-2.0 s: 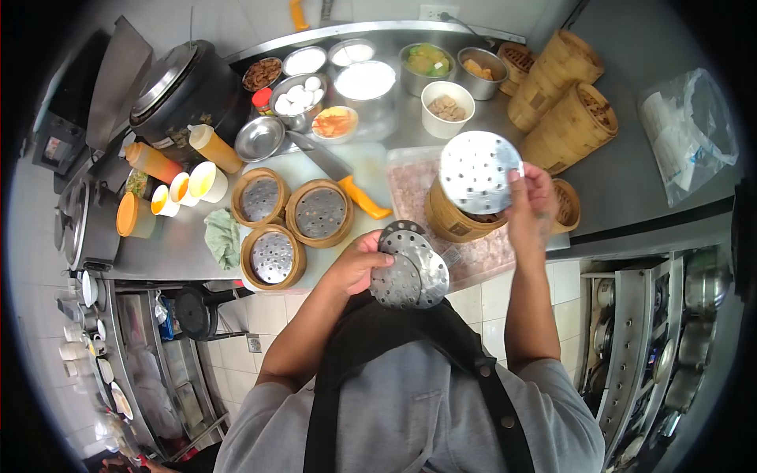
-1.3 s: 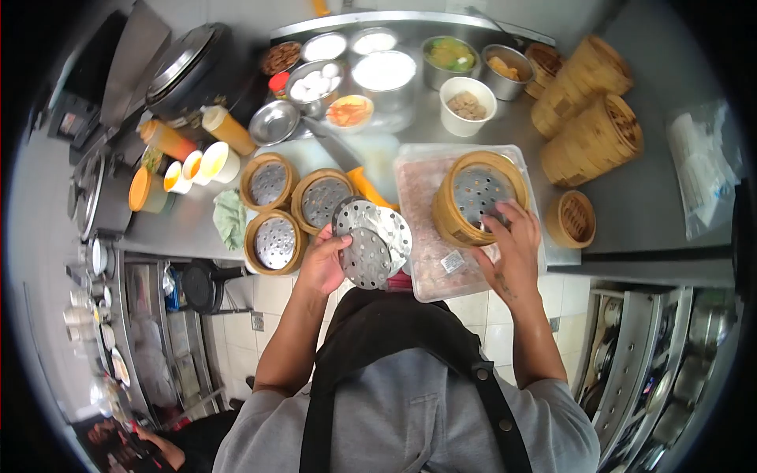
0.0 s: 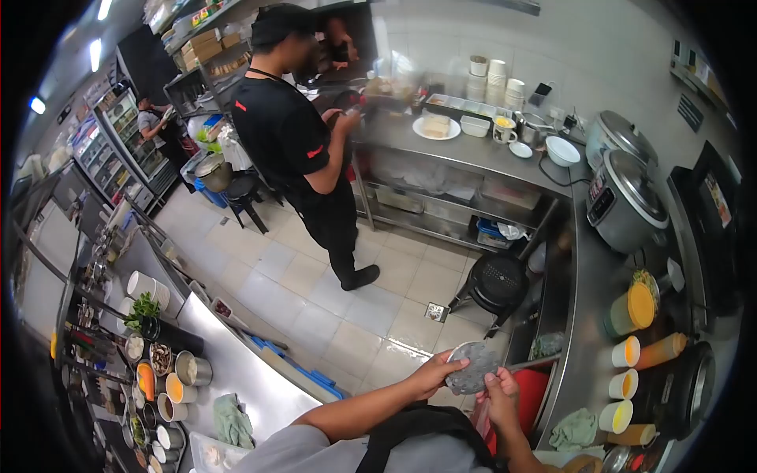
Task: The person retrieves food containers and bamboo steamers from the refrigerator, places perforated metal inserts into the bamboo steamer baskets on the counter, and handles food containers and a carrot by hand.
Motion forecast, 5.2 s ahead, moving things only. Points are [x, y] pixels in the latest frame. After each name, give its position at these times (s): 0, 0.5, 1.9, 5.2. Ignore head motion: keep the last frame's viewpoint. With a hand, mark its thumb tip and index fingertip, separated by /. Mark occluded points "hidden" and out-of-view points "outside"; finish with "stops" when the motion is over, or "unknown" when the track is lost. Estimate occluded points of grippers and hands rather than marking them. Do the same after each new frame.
stack of perforated metal inserts: [472, 367] [484, 290] [494, 172] hidden
left hand: [468, 356]/[474, 353] [478, 283]/[484, 284] [494, 169]/[498, 170] unknown
right hand: [489, 371]/[485, 370] [496, 298]/[499, 294] [498, 172]/[502, 179] unknown

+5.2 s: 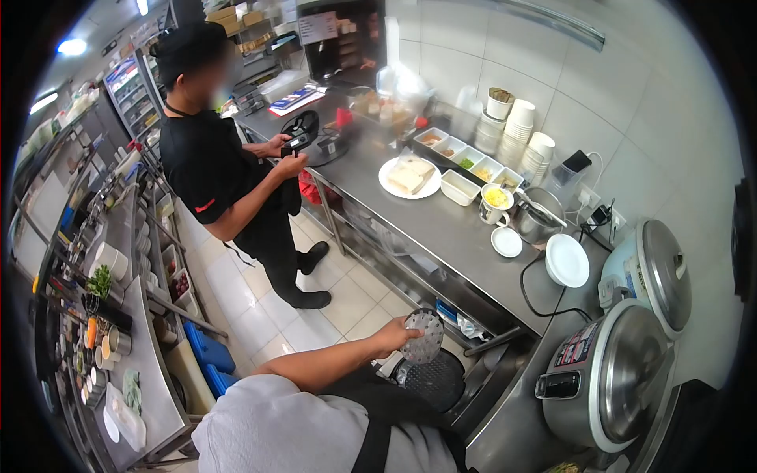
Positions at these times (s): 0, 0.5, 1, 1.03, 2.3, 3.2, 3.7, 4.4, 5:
stack of perforated metal inserts: hidden hidden [400, 313] [400, 313] [345, 370] [326, 300] [310, 286] [327, 352] outside
perforated metal insert: hidden hidden hidden hidden [400, 388] [350, 335] [350, 284] [388, 423] outside

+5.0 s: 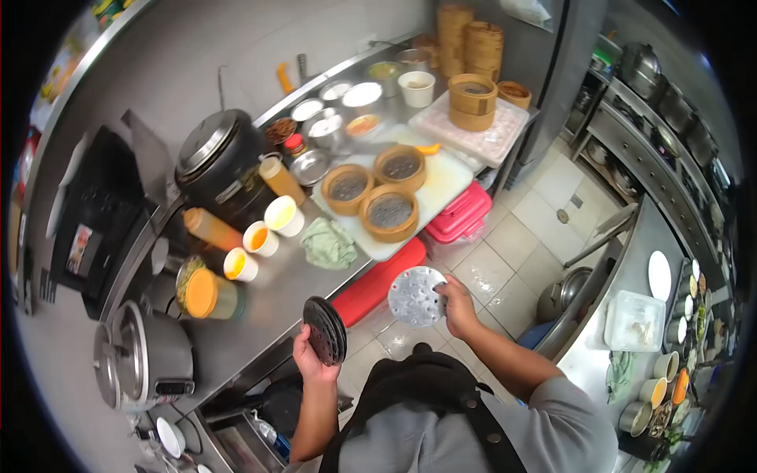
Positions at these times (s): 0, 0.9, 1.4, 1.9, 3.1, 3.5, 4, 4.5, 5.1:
stack of perforated metal inserts: [325, 331] [386, 162] [423, 128] [448, 130] [434, 164] [442, 150] [460, 137] [470, 120] [448, 128]
perforated metal insert: [418, 297] [529, 166] [514, 82] [517, 88] [474, 76] stops
bamboo steamer basket: [512, 95] [512, 95] [512, 95] [518, 89] [474, 79] stops
bamboo steamer basket: [485, 34] [485, 34] [485, 34] [485, 34] [485, 34] [484, 32] [491, 25] [511, 99] [510, 99]
left hand: [303, 324]/[313, 310] [372, 153]/[377, 146] [410, 124]/[411, 119] [438, 125]/[432, 123] [422, 161]/[407, 159] [432, 147]/[421, 146] [451, 134]/[443, 132] [461, 119]/[456, 117] [445, 128]/[427, 130]
right hand: [439, 285]/[432, 277] [544, 150]/[539, 153] [523, 75]/[523, 72] [527, 94]/[523, 87] [500, 82]/[491, 72] [497, 37]/[494, 21] [508, 34]/[506, 25] [526, 96]/[523, 91] [468, 115]/[468, 117]

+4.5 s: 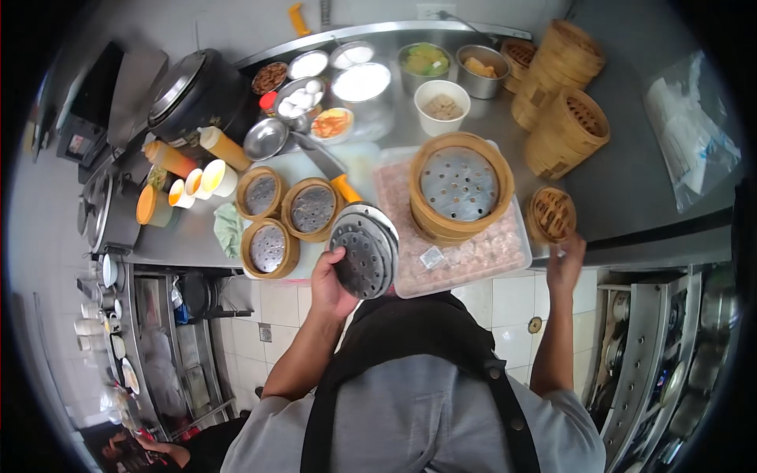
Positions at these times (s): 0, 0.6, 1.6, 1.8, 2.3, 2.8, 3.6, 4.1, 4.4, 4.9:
stack of perforated metal inserts: [363, 251] [318, 245] [302, 254] [305, 246] [317, 247] [319, 254] [328, 247] [323, 252] [311, 257] [320, 256]
perforated metal insert: hidden [322, 257] [590, 192] [568, 215] [559, 213] [555, 214] hidden hidden hidden hidden
perforated metal insert: hidden hidden hidden hidden hidden hidden hidden hidden [325, 259] [323, 217]
bamboo steamer basket: [578, 122] [578, 122] [578, 122] [578, 122] [578, 122] [581, 120] [565, 206] stops
left hand: [338, 248]/[355, 229] [302, 249]/[299, 226] [283, 252]/[293, 236] [288, 245]/[297, 231] [298, 245]/[307, 230] [299, 252]/[308, 236] [310, 244]/[321, 228] [305, 252]/[307, 233] [295, 257]/[289, 239] [298, 253]/[303, 239]
right hand: [554, 244]/[559, 233] [339, 256]/[346, 254] [607, 202]/[612, 194] [586, 219]/[588, 215] [574, 214]/[580, 210] [584, 141]/[591, 126] [562, 234]/[568, 225] [351, 262]/[356, 256] [334, 252]/[342, 248] [330, 236]/[337, 235]

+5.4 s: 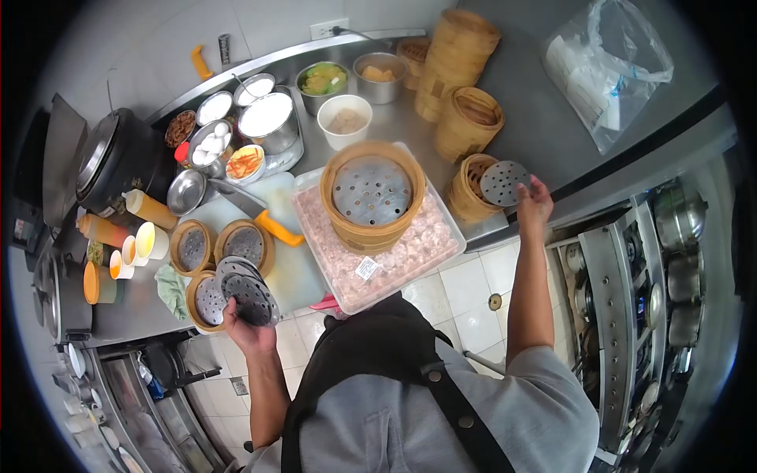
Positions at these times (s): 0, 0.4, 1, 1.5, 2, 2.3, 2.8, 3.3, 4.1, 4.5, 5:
stack of perforated metal inserts: [247, 292] [266, 279] [268, 298] [266, 298] [246, 303] [254, 299] [255, 299] [229, 307] [210, 339] [161, 347] [78, 330]
perforated metal insert: [505, 183] [485, 184] [485, 184] [485, 184] [485, 184] [485, 184] hidden hidden hidden hidden hidden
perforated metal insert: hidden hidden [278, 304] [270, 218] [474, 108] [476, 109] [501, 167] [491, 176] hidden hidden hidden
bamboo steamer basket: [474, 115] [474, 115] [474, 115] [474, 115] [474, 115] [474, 112] [497, 170] stops
left hand: [231, 297]/[235, 278] [246, 286]/[248, 268] [253, 308]/[246, 288] [251, 306]/[248, 283] [234, 312]/[233, 291] [241, 308]/[240, 287] [240, 306]/[240, 285] [216, 314]/[216, 293] [200, 338]/[192, 325] [158, 348]/[152, 332] [75, 332]/[71, 327]
right hand: [523, 178]/[533, 171] [382, 248]/[388, 241] [275, 276]/[283, 267] [298, 213]/[300, 200] [495, 108]/[497, 101] [481, 130]/[480, 118] [503, 193]/[503, 179] [491, 194]/[501, 182] [207, 337]/[203, 316] [156, 343]/[157, 333] [145, 323]/[150, 315]

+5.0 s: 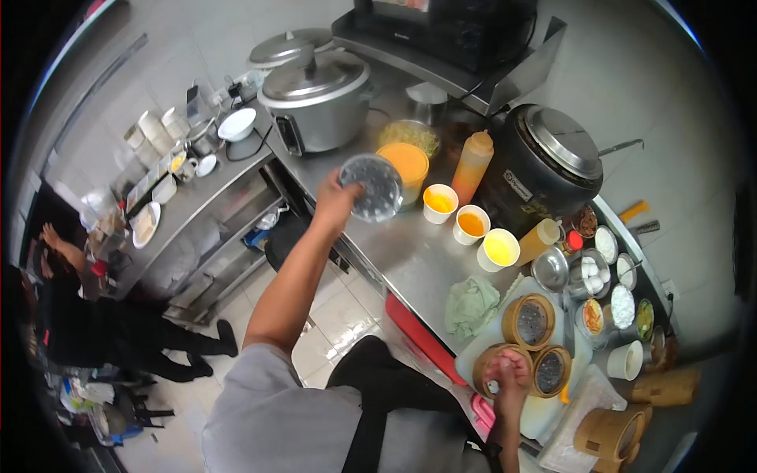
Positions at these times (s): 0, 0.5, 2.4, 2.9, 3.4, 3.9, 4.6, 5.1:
stack of perforated metal inserts: [371, 188] [420, 117] hidden hidden hidden hidden hidden hidden
perforated metal insert: [627, 439] [627, 439] [627, 439] [627, 439] [627, 439] [627, 439] [621, 447] outside
stack of bamboo steamer baskets: [597, 433] [597, 433] [597, 433] [597, 433] [597, 433] [597, 433] [604, 440] outside
bamboo steamer basket: [623, 438] [623, 438] [623, 438] [623, 438] [623, 438] [623, 438] [621, 448] outside
left hand: [364, 182]/[364, 168] [417, 110]/[414, 103] unknown
right hand: [504, 357]/[503, 350] [492, 323]/[494, 326] unknown

